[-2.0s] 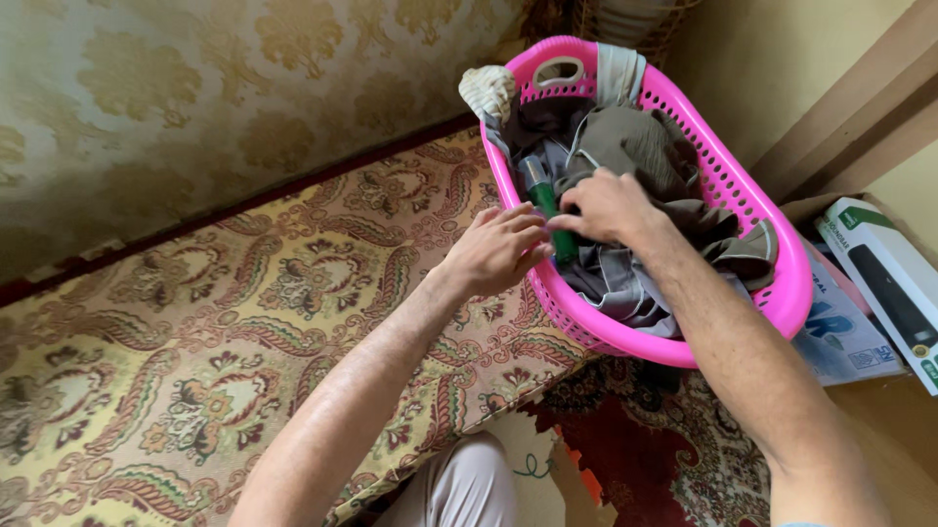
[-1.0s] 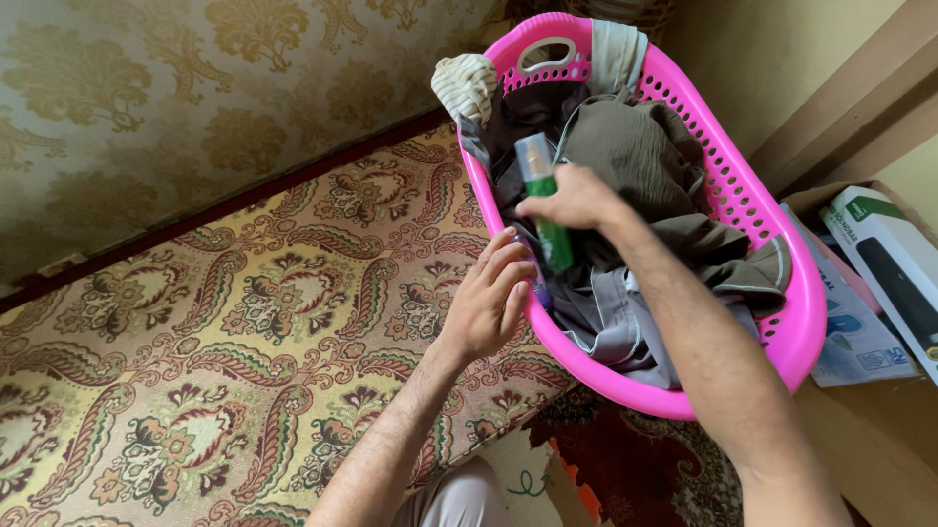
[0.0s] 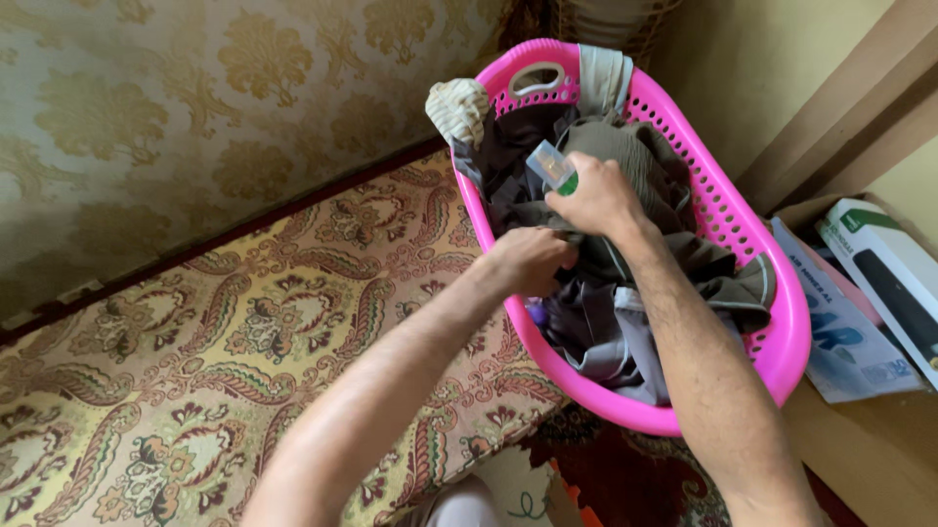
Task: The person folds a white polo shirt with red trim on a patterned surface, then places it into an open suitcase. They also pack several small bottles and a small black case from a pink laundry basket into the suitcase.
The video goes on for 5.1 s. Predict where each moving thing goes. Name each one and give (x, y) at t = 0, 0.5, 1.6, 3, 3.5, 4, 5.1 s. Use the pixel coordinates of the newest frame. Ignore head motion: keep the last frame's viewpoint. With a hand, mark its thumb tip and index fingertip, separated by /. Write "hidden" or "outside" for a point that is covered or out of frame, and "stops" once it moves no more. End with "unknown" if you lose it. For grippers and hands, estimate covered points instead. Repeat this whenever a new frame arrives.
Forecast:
green spray bottle with clear cap: (563, 177) (567, 186) (567, 288) (567, 288) hidden hidden hidden
small black case: hidden hidden (497, 253) outside hidden outside outside
olive green garment: (638, 198) (638, 197) (618, 197) (618, 197) hidden hidden hidden
left hand: (547, 283)/(565, 267) (554, 264)/(557, 262) (496, 274)/(490, 232) outside outside outside outside
right hand: (552, 194)/(569, 177) (556, 205)/(573, 186) (514, 276)/(502, 244) outside outside outside outside

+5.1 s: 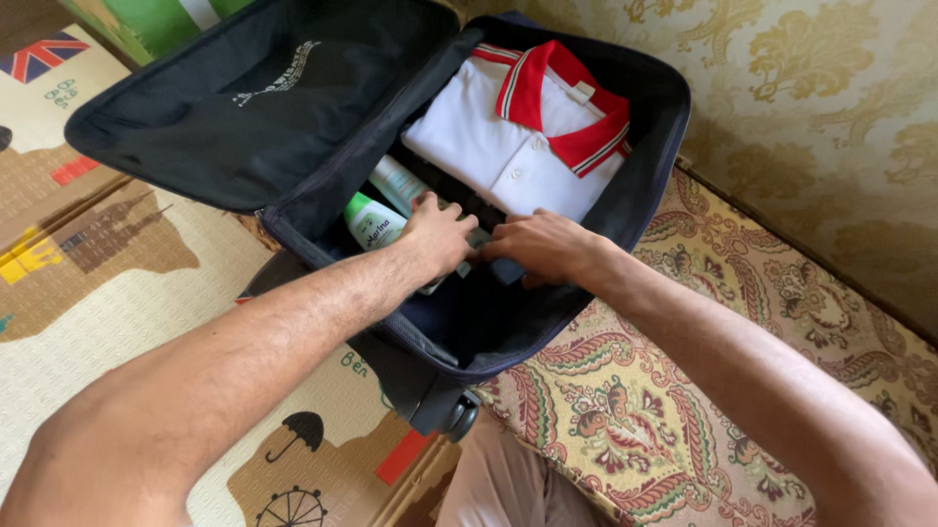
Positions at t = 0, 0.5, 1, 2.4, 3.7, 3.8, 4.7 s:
small black case: (506, 268) (492, 278) (490, 273) (491, 266) (536, 312) hidden hidden
left hand: (444, 263)/(468, 260) (428, 274)/(449, 253) (426, 277)/(449, 253) (435, 265)/(472, 240) (616, 297)/(629, 270) (669, 334)/(682, 307) outside
right hand: (530, 290)/(478, 257) (515, 286)/(470, 255) (518, 284)/(475, 255) (513, 281)/(492, 259) (751, 355)/(748, 317) (807, 394)/(808, 354) outside

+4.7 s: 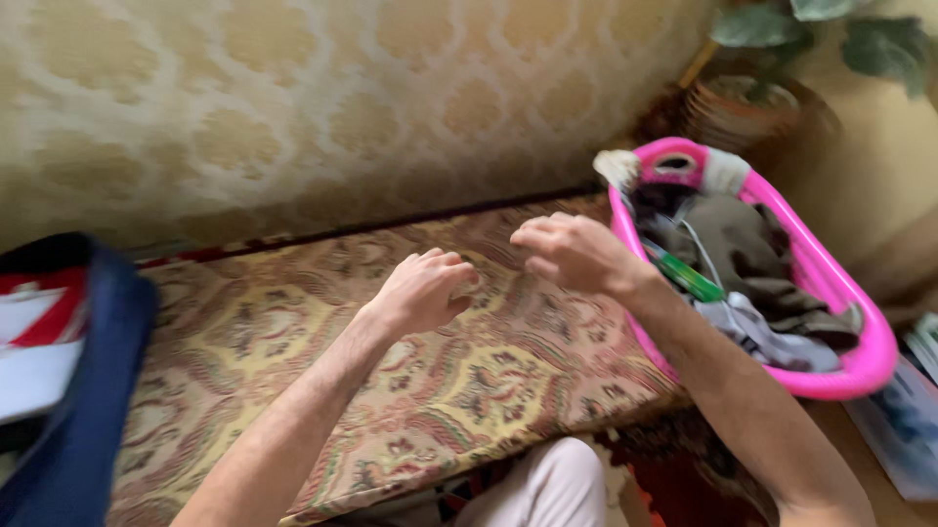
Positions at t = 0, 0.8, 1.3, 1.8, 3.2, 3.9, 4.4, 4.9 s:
green spray bottle with clear cap: (682, 272) (682, 272) (682, 272) (682, 272) (684, 251) (617, 237) (492, 277) (324, 312)
small bottle with purple cap: hidden hidden (653, 286) (682, 236) (661, 277) hidden hidden hidden
left hand: (468, 304)/(472, 281) (662, 296)/(667, 274) (660, 296)/(661, 278) (683, 285)/(664, 243) (656, 263)/(643, 252) (608, 236)/(583, 178) (487, 279)/(455, 219) (323, 312)/(303, 276)
right hand: (529, 265)/(519, 240) (661, 267)/(654, 252) (648, 278)/(646, 252) (683, 230)/(688, 214) (667, 260)/(677, 232) (595, 256)/(606, 184) (479, 300)/(463, 224) (330, 333)/(282, 260)

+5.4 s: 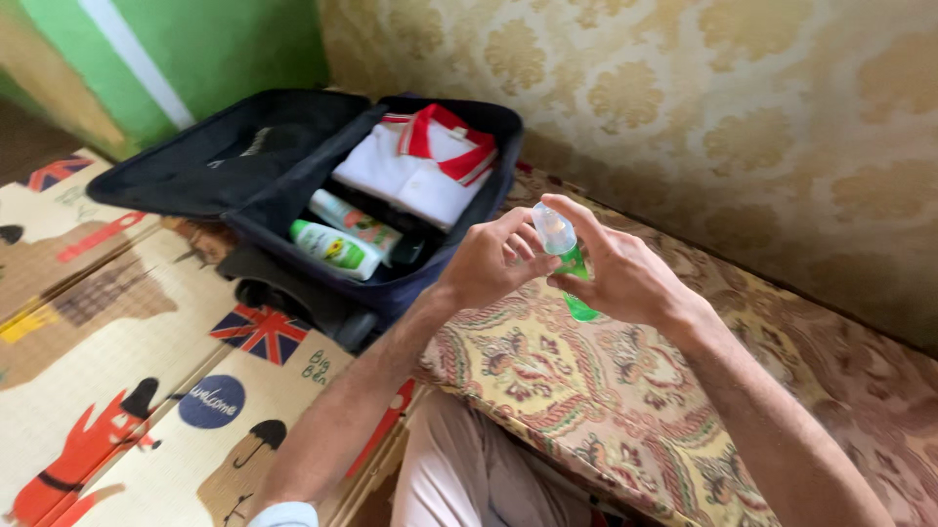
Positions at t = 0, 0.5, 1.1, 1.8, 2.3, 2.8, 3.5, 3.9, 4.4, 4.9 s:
green spray bottle with clear cap: (569, 261) (444, 208) (338, 210) (315, 251) (297, 252) (293, 253) (349, 259) hidden hidden hidden
left hand: (555, 264)/(545, 227) (374, 243)/(366, 244) (337, 267)/(318, 287) (339, 261)/(323, 282) (337, 261)/(322, 283) (338, 262)/(325, 281) (343, 261)/(330, 279) (341, 260)/(329, 273) (423, 295)/(408, 279) (580, 307)/(570, 289)
right hand: (554, 284)/(552, 196) (440, 234)/(433, 132) (334, 226)/(338, 171) (326, 260)/(310, 230) (352, 279)/(322, 260) (353, 293)/(338, 286) (364, 283)/(333, 253) (380, 269)/(344, 230) (466, 278)/(444, 230) (640, 315)/(631, 251)

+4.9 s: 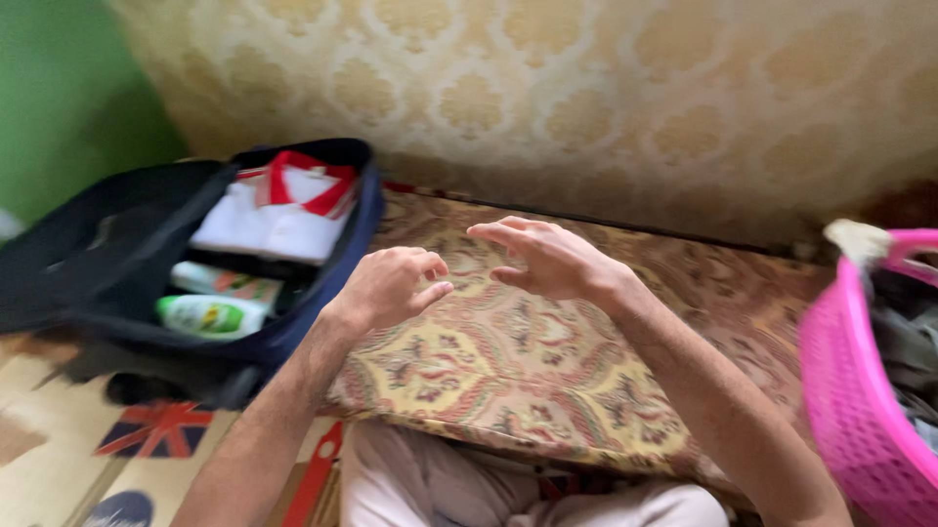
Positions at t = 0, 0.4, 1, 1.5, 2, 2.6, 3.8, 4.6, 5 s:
small bottle with purple cap: hidden hidden hidden (863, 362) (841, 375) (922, 374) outside outside outside
pink laundry basket: (876, 373) (876, 373) (876, 373) (876, 373) outside outside outside stops
left hand: (449, 288)/(439, 276) (575, 303)/(566, 291) (794, 390)/(797, 376) (907, 441)/(903, 412) (901, 437)/(894, 412) (913, 425)/(892, 412) (895, 360)/(887, 348) (901, 361)/(922, 339) outside
right hand: (494, 278)/(469, 226) (638, 298)/(623, 244) (891, 347)/(896, 301) (870, 386)/(876, 345) (854, 408)/(853, 359) outside outside outside outside

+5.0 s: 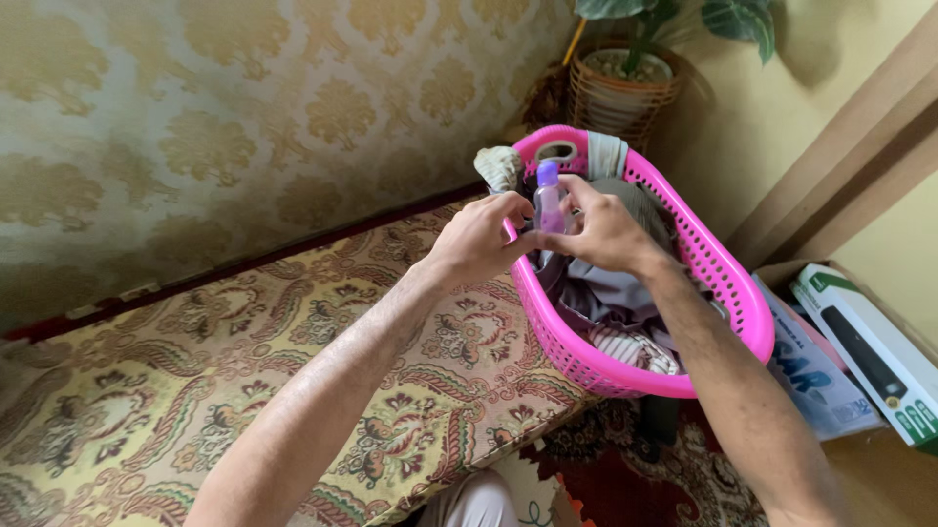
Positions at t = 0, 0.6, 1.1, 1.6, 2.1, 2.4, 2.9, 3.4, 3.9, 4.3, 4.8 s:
small bottle with purple cap: (550, 201) (409, 255) (191, 318) outside outside outside outside outside outside hidden hidden
left hand: (541, 244)/(524, 218) (405, 288)/(391, 270) (192, 355)/(179, 337) outside outside outside outside outside outside outside outside
right hand: (534, 246)/(556, 183) (414, 298)/(409, 245) (216, 352)/(195, 303) outside outside outside outside outside outside outside outside

